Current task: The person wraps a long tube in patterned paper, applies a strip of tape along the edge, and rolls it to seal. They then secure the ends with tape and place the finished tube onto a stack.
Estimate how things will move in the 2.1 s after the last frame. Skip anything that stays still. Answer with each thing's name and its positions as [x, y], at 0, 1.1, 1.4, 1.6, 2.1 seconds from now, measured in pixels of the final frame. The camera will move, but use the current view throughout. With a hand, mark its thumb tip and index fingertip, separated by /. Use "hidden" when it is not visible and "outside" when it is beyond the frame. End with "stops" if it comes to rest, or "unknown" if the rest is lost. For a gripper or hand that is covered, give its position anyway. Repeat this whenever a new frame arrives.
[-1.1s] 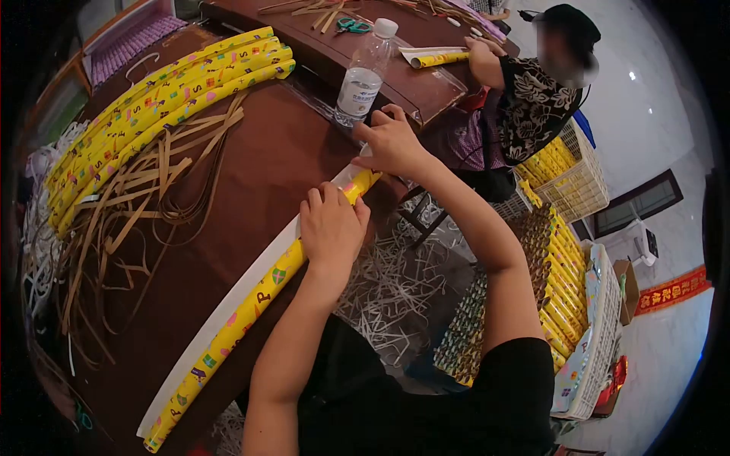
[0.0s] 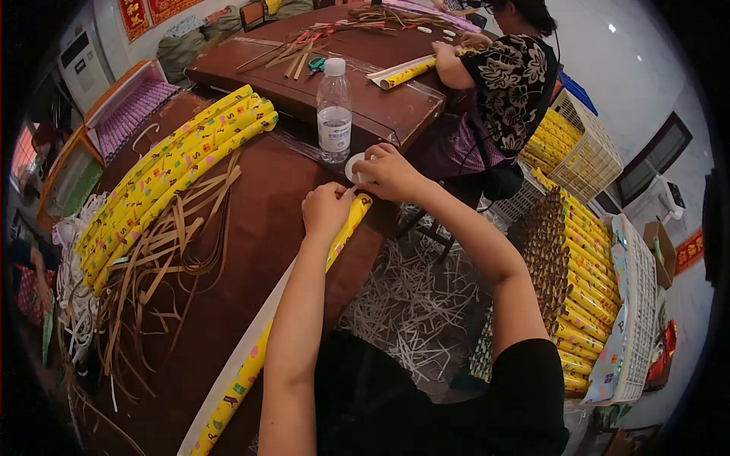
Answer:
tube in yellow patterned wrapping paper: [266, 328] [272, 310] [275, 310] [274, 307] [268, 324]
right hand: [360, 187]/[355, 173] [358, 193]/[360, 188] [359, 195]/[359, 191] [358, 196]/[359, 193] [356, 187]/[346, 179]

